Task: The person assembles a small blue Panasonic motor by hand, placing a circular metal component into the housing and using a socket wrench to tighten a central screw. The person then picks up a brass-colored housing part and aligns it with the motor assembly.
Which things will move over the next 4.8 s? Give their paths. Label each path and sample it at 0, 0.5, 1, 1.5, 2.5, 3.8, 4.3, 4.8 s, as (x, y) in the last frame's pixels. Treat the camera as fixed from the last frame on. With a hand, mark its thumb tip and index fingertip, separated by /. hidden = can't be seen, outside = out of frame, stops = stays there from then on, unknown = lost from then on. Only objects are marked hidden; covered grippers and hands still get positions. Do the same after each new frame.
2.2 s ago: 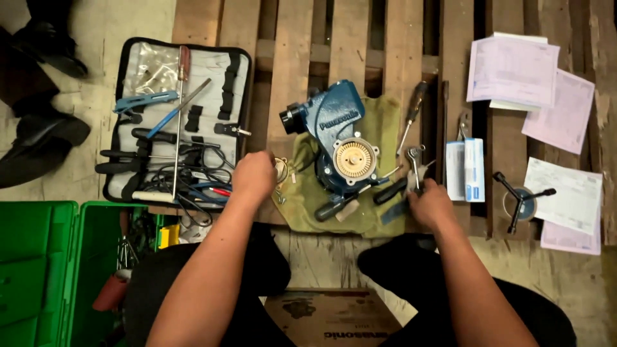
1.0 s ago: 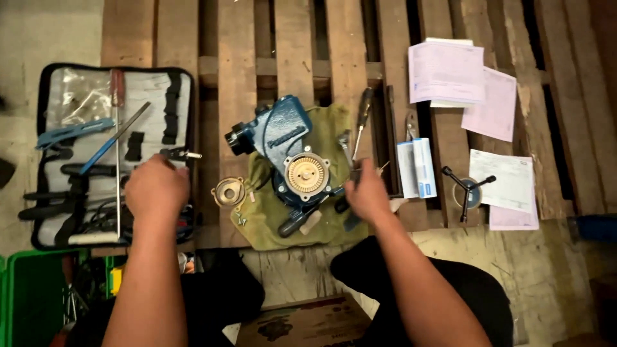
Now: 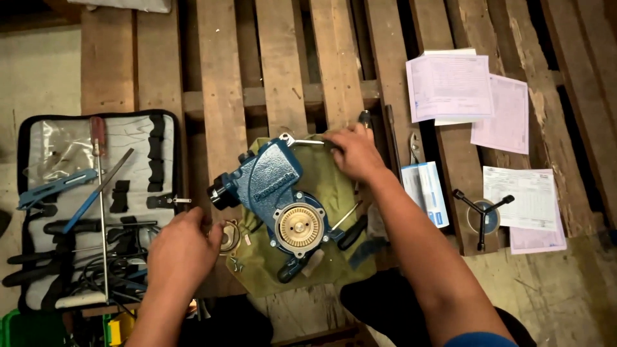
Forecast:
dark-handled flat screwdriver: (364, 122) (367, 144) (415, 121) (424, 183) (331, 204) (319, 206) (320, 205) (377, 187)
round brass impeller: (299, 227) (299, 227) (299, 227) (299, 227) (291, 227) (288, 229) (289, 229) (280, 239)
left hand: (219, 225)/(205, 231) (227, 225)/(218, 223) (220, 219)/(187, 176) (235, 226)/(197, 175) (230, 232)/(209, 179) stops
right hand: (335, 151)/(322, 137) (368, 131)/(378, 111) (427, 112)/(422, 93) (357, 220)/(358, 205) (300, 239)/(290, 220) (296, 232)/(292, 223) (299, 233)/(296, 220) (325, 200)/(318, 205)

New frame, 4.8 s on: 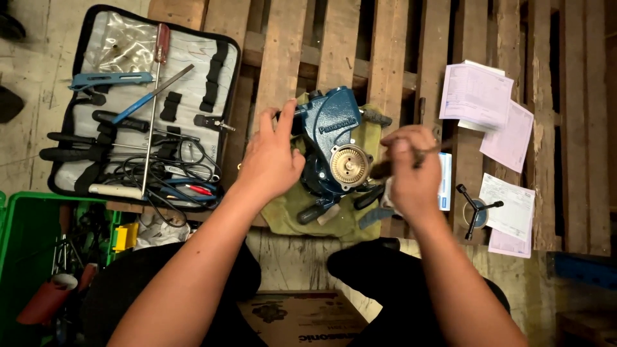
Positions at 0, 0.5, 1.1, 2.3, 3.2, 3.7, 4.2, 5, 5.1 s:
dark-handled flat screwdriver: (410, 159) (396, 164) (353, 162) (348, 162) (357, 166) (355, 170) (351, 164) stops
right hand: (402, 138)/(384, 146) (368, 151)/(372, 163) (350, 173)/(348, 161) (348, 173)/(359, 170) (351, 175)/(349, 163) (342, 175)/(346, 165) (343, 170)/(356, 165) (348, 175)/(351, 166) (343, 171)/(356, 166)

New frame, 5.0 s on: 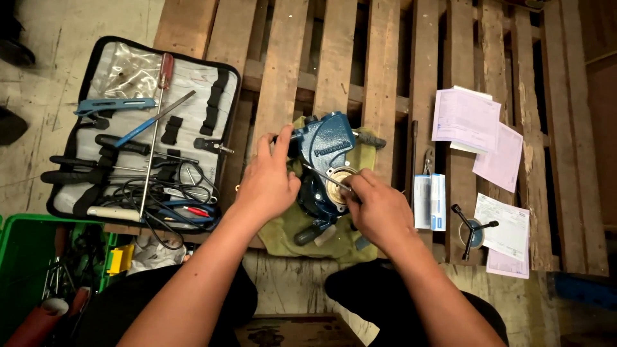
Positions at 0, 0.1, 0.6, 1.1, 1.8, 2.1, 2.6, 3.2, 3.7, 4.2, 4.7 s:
left hand: (291, 176)/(290, 128) (291, 177)/(290, 129) (290, 177)/(291, 128) (290, 177)/(291, 128) (289, 177)/(290, 128) (290, 177)/(290, 128) (288, 176)/(290, 128) (290, 176)/(290, 129) (290, 176)/(291, 129) (277, 173)/(290, 126) (280, 177)/(290, 127)

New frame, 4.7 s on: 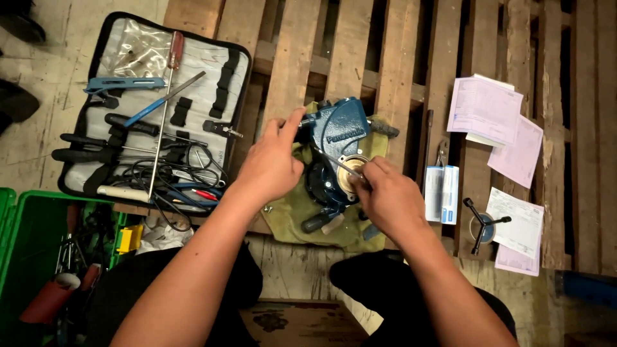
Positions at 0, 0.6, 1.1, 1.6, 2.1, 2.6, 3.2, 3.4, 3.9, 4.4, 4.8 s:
dark-handled flat screwdriver: (354, 173) (356, 173) (356, 173) (356, 175) (354, 176) (430, 152) (404, 160) (400, 160) (393, 155) stops
round brass housing cover: hidden hidden hidden hidden (268, 178) (268, 178) (268, 178) (268, 178) (277, 169) (294, 187) (371, 210)
left hand: (291, 162)/(302, 111) (293, 164)/(301, 112) (291, 162)/(302, 111) (292, 164)/(301, 112) (266, 168)/(262, 147) (257, 177)/(261, 162) (259, 171)/(259, 163) (259, 170)/(259, 162) (275, 165)/(276, 156) (284, 180)/(288, 159) (365, 206)/(366, 170)
right hand: (352, 183)/(367, 183) (349, 181)/(363, 178) (348, 180)/(362, 178) (352, 185)/(359, 178) (350, 184)/(356, 176) (410, 158)/(416, 159) (394, 167)/(406, 160) (392, 166)/(404, 162) (390, 159)/(398, 156) (460, 126)/(470, 119) (421, 220)/(418, 201)

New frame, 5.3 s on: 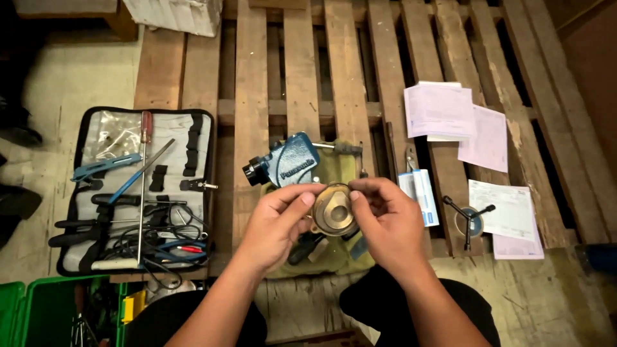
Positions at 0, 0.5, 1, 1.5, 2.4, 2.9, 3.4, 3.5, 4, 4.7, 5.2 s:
round brass housing cover: (336, 210) (321, 212) (316, 212) (321, 210) (318, 196) (323, 209) (321, 207) (321, 204) (320, 197) (324, 201) (320, 205)
left hand: (318, 193)/(326, 182) (308, 197)/(312, 183) (296, 195)/(301, 182) (302, 198)/(299, 185) (300, 197)/(294, 178) (304, 201)/(304, 187) (298, 197)/(300, 183) (298, 198)/(298, 184) (295, 201)/(292, 184) (302, 213)/(293, 182) (294, 209)/(293, 183)
right hand: (358, 194)/(355, 184) (348, 192)/(343, 189) (343, 214)/(343, 203) (349, 221)/(350, 202) (345, 201)/(343, 189) (350, 195)/(348, 199) (349, 210)/(351, 201) (344, 215)/(349, 202) (338, 213)/(341, 199) (331, 230)/(335, 205) (337, 227)/(329, 213)

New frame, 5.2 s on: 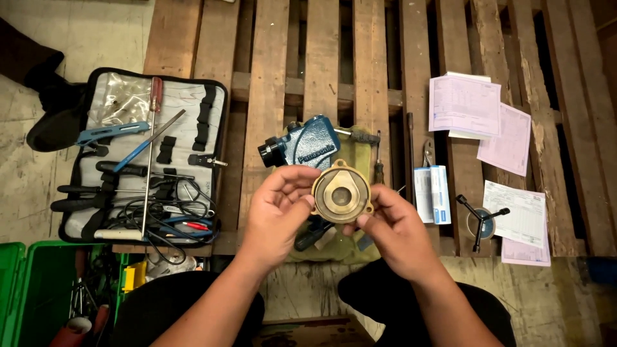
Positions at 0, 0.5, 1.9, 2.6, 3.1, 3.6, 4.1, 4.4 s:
round brass housing cover: (341, 195) (343, 210) (417, 189) (409, 190) (325, 188) (307, 175) stops
round brass impeller: (333, 179) (333, 179) (335, 192) (336, 193) hidden hidden hidden hidden
left hand: (313, 197)/(314, 169) (316, 202)/(328, 180) (332, 199)/(330, 192) (335, 200)/(342, 176) (343, 217)/(319, 151) (326, 200)/(297, 143) stops
right hand: (357, 220)/(349, 204) (373, 199)/(357, 207) (438, 177)/(435, 181) (425, 177)/(424, 182) (361, 181)/(348, 178) (338, 197)/(341, 194) (334, 198)/(339, 190) (335, 194)/(341, 189)

